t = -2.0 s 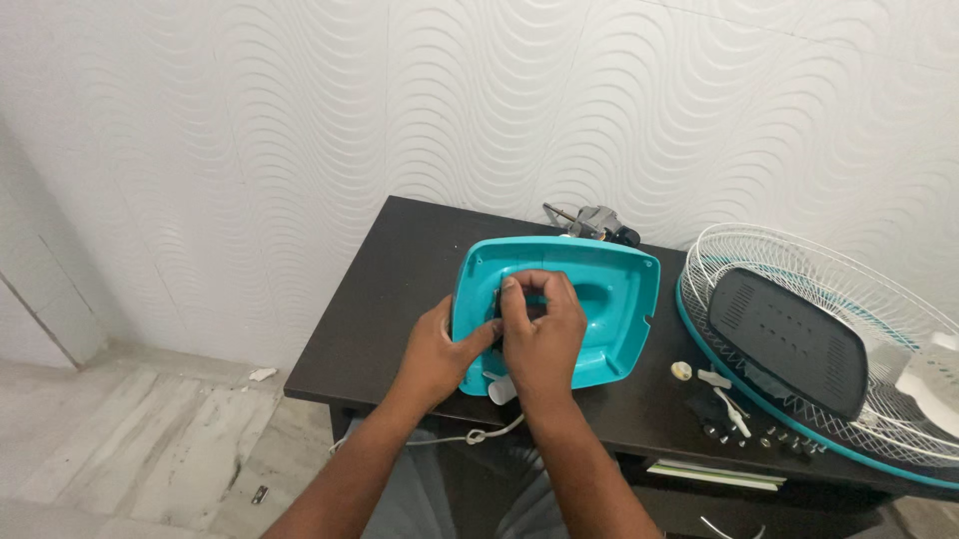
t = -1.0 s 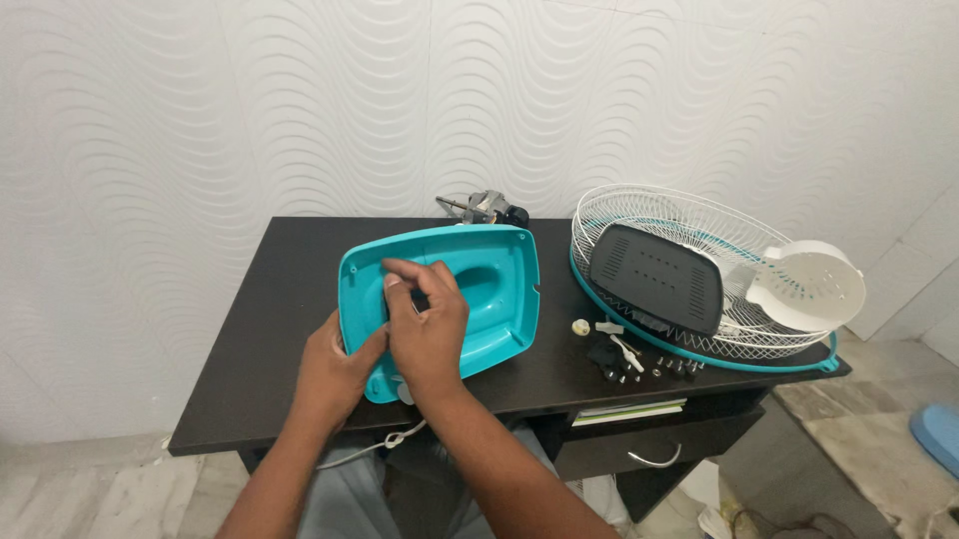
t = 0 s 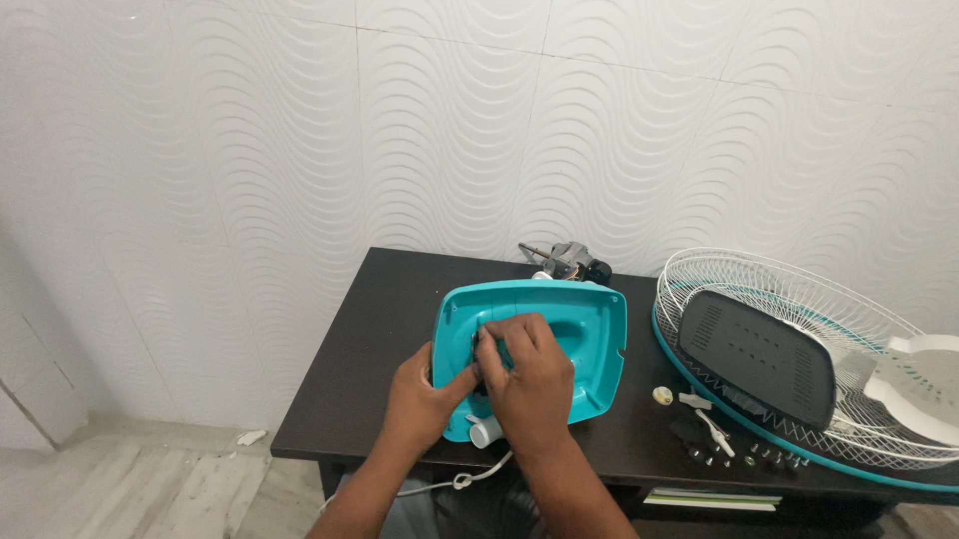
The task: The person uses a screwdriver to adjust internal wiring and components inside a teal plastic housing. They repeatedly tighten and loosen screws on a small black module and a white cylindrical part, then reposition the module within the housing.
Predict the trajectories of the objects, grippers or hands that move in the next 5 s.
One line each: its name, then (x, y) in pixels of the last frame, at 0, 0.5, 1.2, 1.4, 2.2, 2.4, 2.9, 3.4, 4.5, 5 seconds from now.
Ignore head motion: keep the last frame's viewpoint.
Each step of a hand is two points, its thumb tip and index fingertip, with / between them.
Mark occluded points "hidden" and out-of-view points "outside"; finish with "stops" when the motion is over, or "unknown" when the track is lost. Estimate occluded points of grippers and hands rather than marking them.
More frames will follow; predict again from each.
teal plastic fan base housing: (530, 356) (528, 353) (401, 353) (412, 346) (397, 398) (421, 359) (464, 336) (464, 331) (476, 329) (478, 323)
yellow-handled screwdriver: hidden hidden hidden (531, 397) hidden hidden hidden (554, 397) stops
left hand: (480, 367)/(465, 362) (475, 367)/(465, 360) (336, 365)/(330, 343) (342, 364)/(337, 353) (326, 413)/(315, 413) (351, 381)/(339, 387) (408, 345)/(406, 346) (410, 341)/(410, 339) (417, 342)/(411, 343) (419, 339)/(413, 340)
right hand: (484, 336)/(488, 330) (476, 332)/(485, 326) (519, 369)/(527, 365) (551, 378)/(554, 358) (508, 414)/(513, 395) (518, 396)/(524, 373) (530, 407)/(535, 390) (554, 406)/(562, 398) stops

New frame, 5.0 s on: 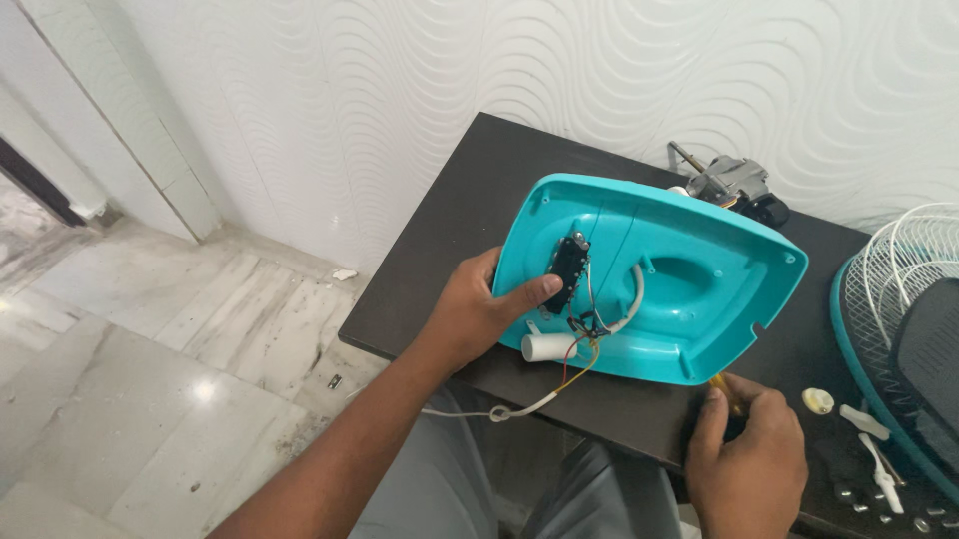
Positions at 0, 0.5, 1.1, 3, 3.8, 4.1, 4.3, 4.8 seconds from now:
teal plastic fan base housing: (644, 280) (649, 283) (646, 285) (666, 311) (711, 349) (719, 351) (715, 349) (720, 356)
yellow-handled screwdriver: (722, 388) (724, 390) (729, 384) (784, 357) (674, 356) (681, 366) stops
left hand: (556, 285)/(542, 278) (558, 287)/(549, 274) (559, 287)/(546, 271) (570, 331)/(564, 312) (635, 344)/(636, 255) (648, 344)/(634, 260) (645, 341)/(629, 255) (651, 344)/(639, 261)
right hand: (713, 400)/(729, 396) (715, 394)/(729, 394) (722, 396)/(743, 392) (703, 358)/(725, 347) (682, 378)/(679, 364) (683, 376)/(674, 379) (684, 379)/(676, 380) (689, 393)/(681, 378)

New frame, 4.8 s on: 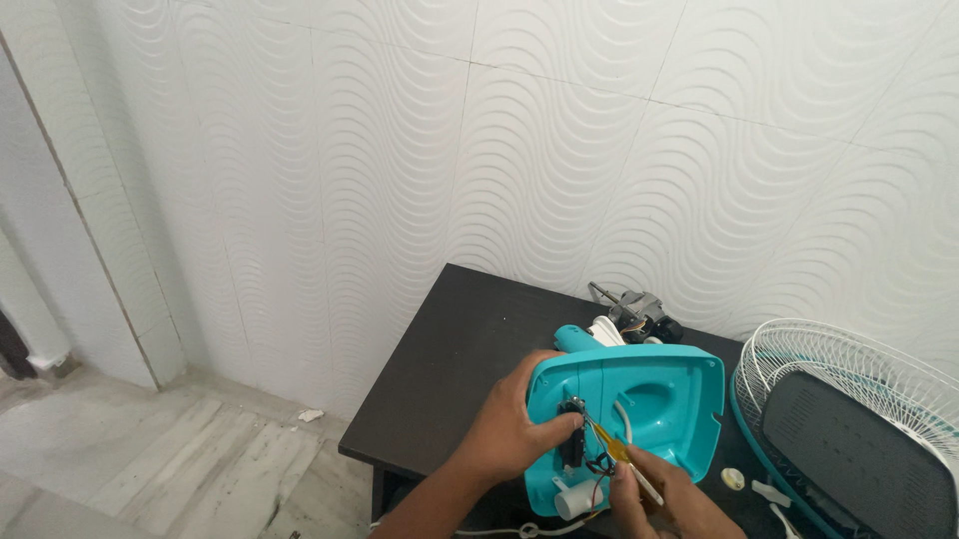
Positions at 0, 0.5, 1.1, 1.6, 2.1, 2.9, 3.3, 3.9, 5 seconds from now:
yellow-handled screwdriver: (619, 452) (620, 448) (617, 445) (622, 439) (621, 443) (624, 436) (625, 435) (622, 421) (621, 408)
left hand: (579, 421)/(566, 362) (577, 425)/(566, 371) (578, 420)/(568, 355) (575, 414)/(594, 345) (574, 417)/(599, 343) (575, 417)/(599, 342) (577, 419)/(600, 343) (578, 416)/(598, 340) (579, 414)/(600, 334)
right hand: (624, 474)/(619, 463) (623, 473)/(629, 449) (612, 468)/(627, 439) (621, 458)/(632, 435) (618, 462)/(631, 438) (623, 448)/(641, 439) (621, 447)/(642, 440) (621, 442)/(639, 424) (615, 412)/(634, 415)

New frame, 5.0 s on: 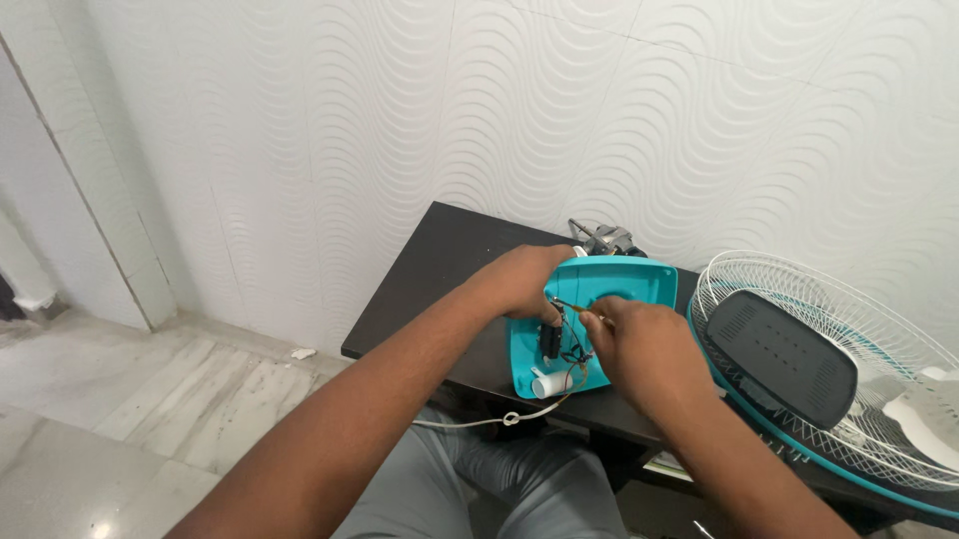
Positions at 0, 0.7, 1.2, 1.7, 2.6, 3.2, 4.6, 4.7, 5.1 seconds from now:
yellow-handled screwdriver: (590, 314) (584, 309) (593, 397) (663, 449) (733, 439) (626, 423) (561, 369) stops
left hand: (554, 328)/(575, 259) (554, 324)/(574, 256) (558, 318)/(515, 228) (543, 364)/(531, 340) (546, 360)/(535, 341) (542, 361)/(521, 344) (536, 356)/(524, 347) stops
right hand: (585, 316)/(601, 321) (587, 306)/(592, 314) (597, 402)/(601, 390) (648, 445)/(659, 445) (722, 441)/(734, 429) (614, 426)/(626, 421) (544, 369)/(554, 360) stops

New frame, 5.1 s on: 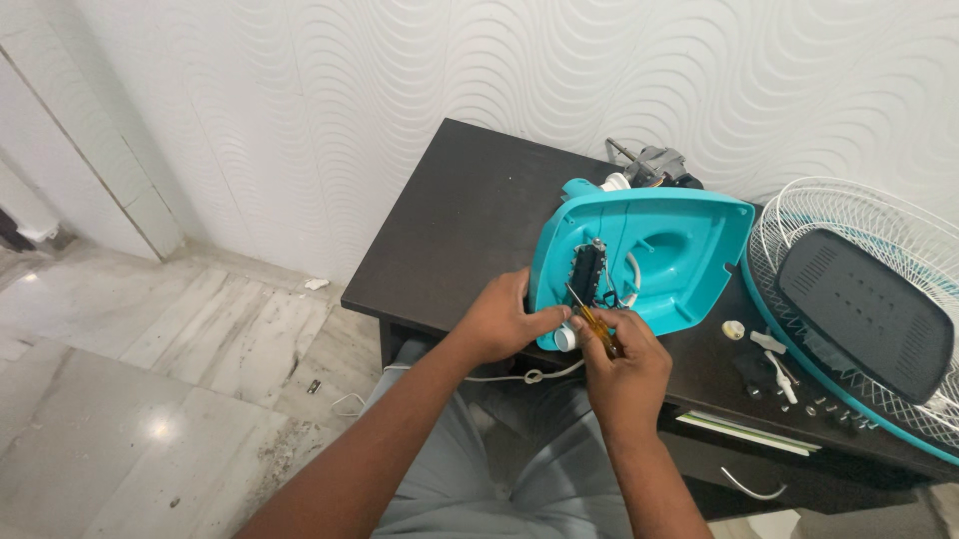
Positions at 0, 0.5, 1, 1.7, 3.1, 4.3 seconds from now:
yellow-handled screwdriver: (593, 322) (586, 324) (586, 321) (585, 329) (577, 365) (591, 341)
right hand: (575, 320)/(590, 312) (569, 321)/(592, 313) (578, 322)/(590, 316) (579, 330)/(591, 314) (570, 354)/(578, 335) (581, 335)/(592, 326)

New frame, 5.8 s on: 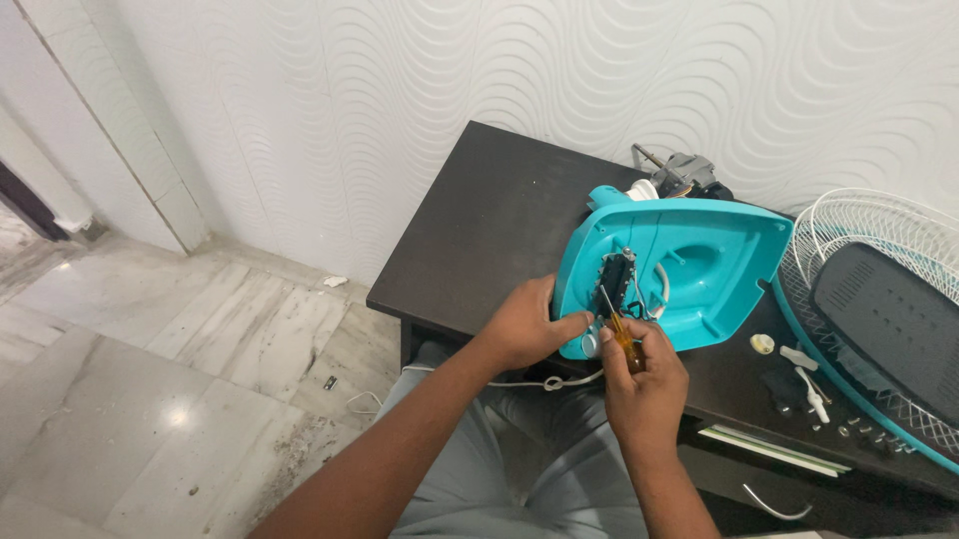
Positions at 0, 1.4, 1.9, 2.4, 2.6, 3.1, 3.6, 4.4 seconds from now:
yellow-handled screwdriver: (620, 328) (608, 334) (606, 349) (605, 340) (607, 335) (607, 331) (604, 339) (610, 326)

